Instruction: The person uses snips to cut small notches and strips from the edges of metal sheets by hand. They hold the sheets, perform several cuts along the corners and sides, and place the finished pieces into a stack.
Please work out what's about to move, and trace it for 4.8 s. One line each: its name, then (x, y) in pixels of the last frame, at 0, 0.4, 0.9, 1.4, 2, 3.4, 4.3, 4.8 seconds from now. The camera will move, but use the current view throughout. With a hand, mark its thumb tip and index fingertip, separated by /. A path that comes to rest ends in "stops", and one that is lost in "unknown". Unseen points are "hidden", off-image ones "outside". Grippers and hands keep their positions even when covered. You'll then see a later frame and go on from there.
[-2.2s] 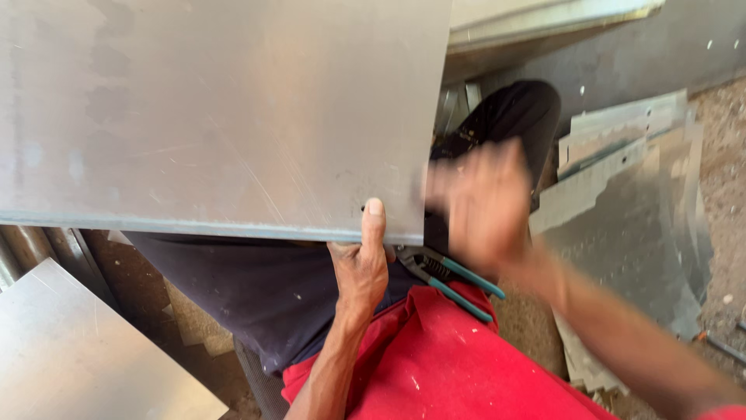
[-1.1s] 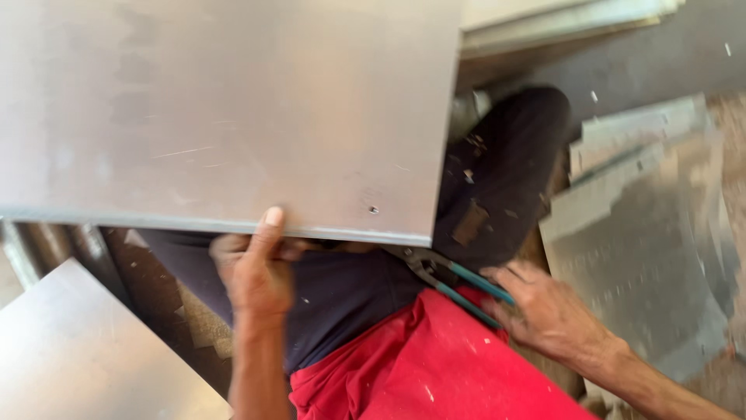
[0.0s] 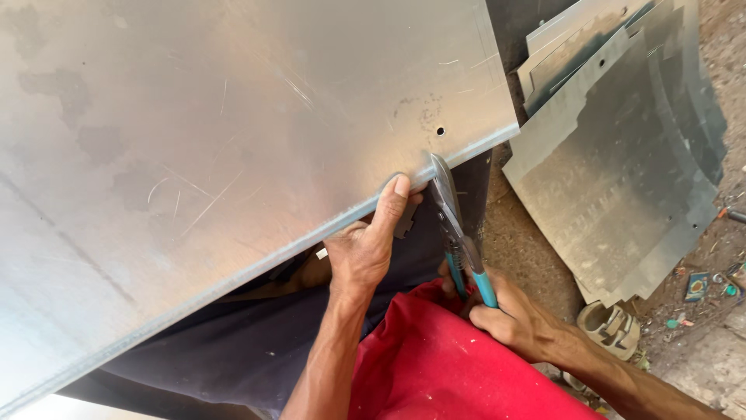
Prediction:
metal sheet with folded edge and embossed ring: (221, 146) (222, 153) (122, 245) (103, 321) (116, 316) (95, 372) (94, 282) (222, 161)
teal-handled tin snips: (459, 239) (459, 226) (427, 251) (357, 293) (354, 305) (354, 266) (431, 228) (452, 222)
left hand: (401, 184)/(404, 177) (400, 175)/(402, 170) (157, 347)/(156, 337) (222, 395)/(230, 382) (258, 390)/(266, 385) outside (282, 295)/(279, 291) (406, 158)/(409, 151)
right hand: (478, 316)/(448, 278) (469, 299)/(461, 288) (458, 277)/(443, 257) (409, 341)/(376, 310) (402, 342)/(384, 328) (431, 292)/(385, 274) (472, 284)/(439, 265) (454, 296)/(430, 264)

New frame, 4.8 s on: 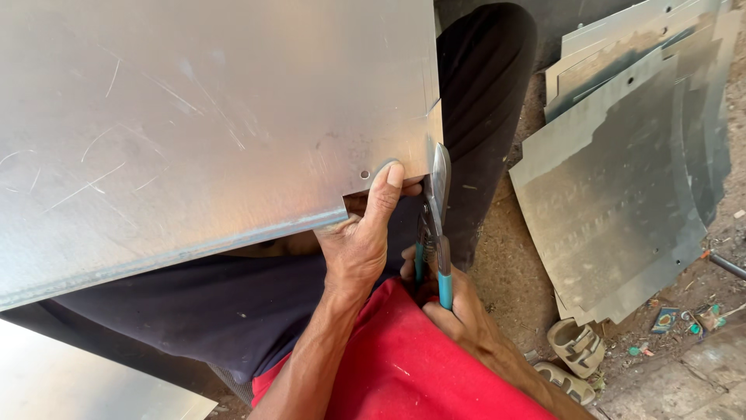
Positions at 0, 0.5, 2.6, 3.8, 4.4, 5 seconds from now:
metal sheet with folded edge and embossed ring: (216, 128) (179, 148) (126, 172) (222, 96) (225, 121) (283, 113)
teal-handled tin snips: (435, 231) (422, 220) (409, 307) (400, 302) stops
left hand: (399, 162)/(404, 155) (374, 176)/(371, 166) (354, 260)/(351, 252) (282, 212)/(297, 212) (424, 234)/(408, 211) (401, 192)/(473, 157)
right hand: (422, 303)/(405, 267) (409, 299)/(395, 281) (321, 293)/(315, 284) (587, 128)/(577, 129) (317, 164)/(323, 151) (540, 202)/(555, 186)

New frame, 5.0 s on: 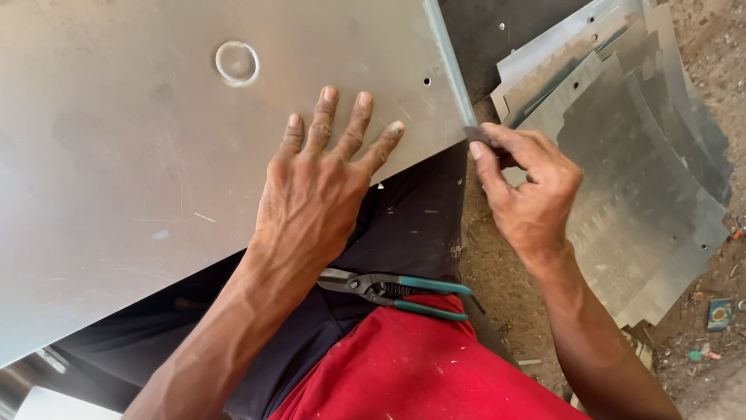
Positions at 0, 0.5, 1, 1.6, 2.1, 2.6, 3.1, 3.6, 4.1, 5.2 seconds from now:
metal sheet with folded edge and embossed ring: (210, 134) (216, 140) (219, 147) (194, 155) (168, 137) (152, 86) outside outside outside hidden
flat shiny metal sheet: hidden hidden hidden (601, 55) (601, 55) (601, 55) (697, 74) (575, 24) outside (310, 4)
small brown metal template: (480, 136) (546, 131) (445, 175) (414, 192) (415, 214) (451, 224) stops
left hand: (349, 178)/(398, 123) (346, 191)/(401, 132) (352, 190)/(394, 125) (409, 243)/(398, 229) (318, 121)/(335, 117) (72, 226)/(100, 225) (240, 148)/(265, 160) (518, 164)/(508, 168) (556, 55)/(541, 63) (363, 206)/(377, 219)
right hand: (483, 145)/(492, 125) (549, 131)/(546, 120) (457, 171)/(456, 154) (420, 208)/(426, 184) (423, 221)/(415, 208) outside/(484, 40) (582, 88)/(572, 90) (603, 204)/(587, 202) (647, 259)/(643, 261) (614, 202)/(615, 210)

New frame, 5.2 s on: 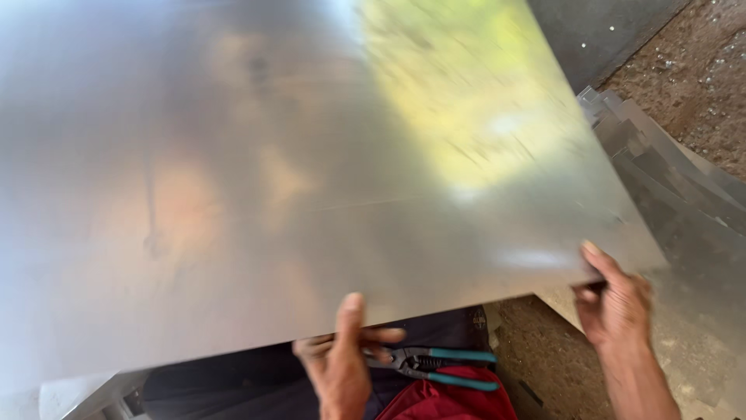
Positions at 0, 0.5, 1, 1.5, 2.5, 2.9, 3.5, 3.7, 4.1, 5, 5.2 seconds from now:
flat shiny metal sheet: (291, 169) (198, 235) (192, 245) (202, 241) (242, 232) (242, 241) (176, 354) (168, 390) (176, 395) (227, 275) (240, 258)
teal-handled tin snips: (429, 364) (429, 364) (429, 364) (429, 364) (429, 364) (429, 364) (449, 316) (418, 296) (365, 315) (423, 290) (421, 283)
small brown metal template: (432, 302) (432, 302) (434, 227) (352, 276) (411, 231) (432, 241) (425, 245) stops
left hand: (351, 299)/(366, 308) (184, 348)/(202, 359) (322, 266)/(350, 208) (327, 261)/(346, 204) (339, 259)/(362, 204) (350, 271)/(361, 221) (242, 383)/(248, 377) (270, 409)/(262, 402) (281, 398)/(273, 386) (323, 261)/(340, 259) (330, 255)/(338, 249)
right hand: (590, 255)/(596, 262) (415, 222)/(423, 236) (430, 243)/(437, 224) (375, 256)/(377, 249) (394, 240)/(393, 224) (430, 236)/(431, 221) (474, 327)/(458, 307) (458, 318)/(446, 301) (407, 328)/(392, 323) (438, 353)/(415, 336) (419, 342)/(409, 320)

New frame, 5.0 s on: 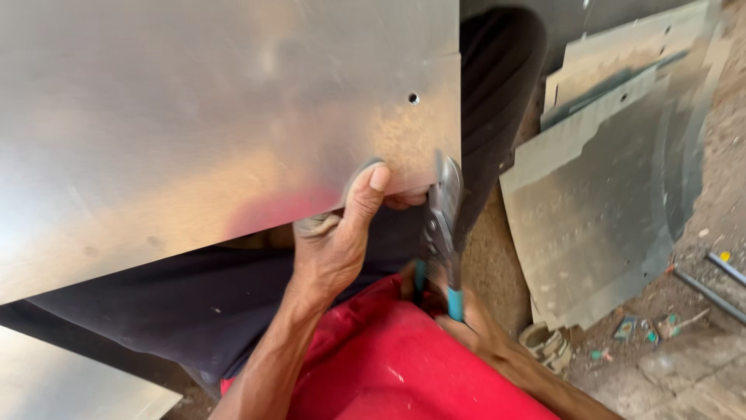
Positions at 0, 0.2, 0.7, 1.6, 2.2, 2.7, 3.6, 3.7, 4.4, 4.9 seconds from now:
flat shiny metal sheet: (227, 128) (251, 105) (231, 116) (196, 83) (174, 36) outside (145, 50) (133, 103) (125, 149) (110, 143)
teal-handled tin snips: (441, 239) (443, 226) (430, 219) (471, 176) (489, 196) (465, 183) (468, 211) (474, 200) (371, 188) (369, 184)
left hand: (384, 177)/(401, 182) (391, 168)/(401, 163) (371, 191)/(372, 177) (390, 187)/(381, 175) (411, 156)/(385, 111) (464, 104)/(463, 99) (332, 148)/(331, 143) (261, 179)/(265, 179) (266, 221)/(241, 192) (260, 245)/(247, 230)
right hand: (434, 322)/(409, 282) (421, 303)/(411, 264) (417, 288)/(406, 264) (467, 240)/(468, 217) (471, 255)/(461, 250) (438, 252)/(415, 216) (484, 264)/(456, 234) (516, 246)/(476, 215) (459, 201)/(434, 192) (447, 192)/(442, 182)

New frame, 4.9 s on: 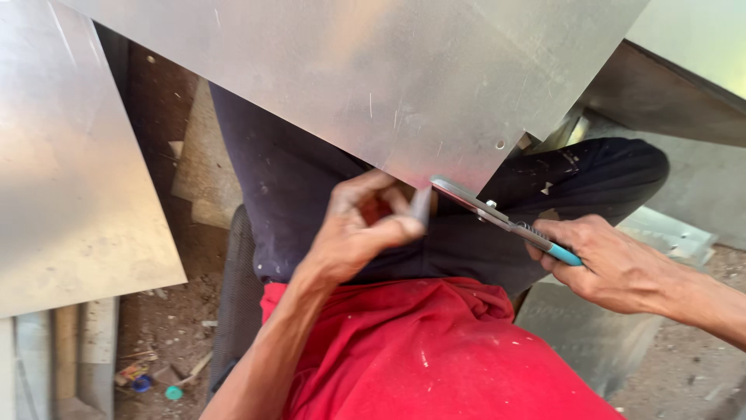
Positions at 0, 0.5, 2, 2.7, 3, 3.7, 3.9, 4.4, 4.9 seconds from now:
flat shiny metal sheet: (373, 70) (425, 35) (449, 11) (455, 14) (450, 19) (440, 16) (393, 17) (379, 2) outside
teal-handled tin snips: (507, 224) (534, 248) (538, 218) (563, 213) (557, 219) (513, 204) (524, 228) (501, 247) (504, 249)
left hand: (422, 220)/(414, 202) (512, 159)/(517, 157) (534, 125)/(532, 119) (548, 128)/(545, 125) (549, 131)/(545, 124) (554, 134)/(546, 121) (562, 133)/(548, 142) (516, 168)/(510, 153) (551, 167)/(529, 151)
right hand: (551, 266)/(543, 255) (523, 315)/(501, 282) (533, 282)/(521, 261) (571, 267)/(558, 246) (568, 270)/(553, 253) (487, 260)/(483, 251) (524, 271)/(523, 271) (478, 296)/(476, 288) (477, 298)/(475, 291)

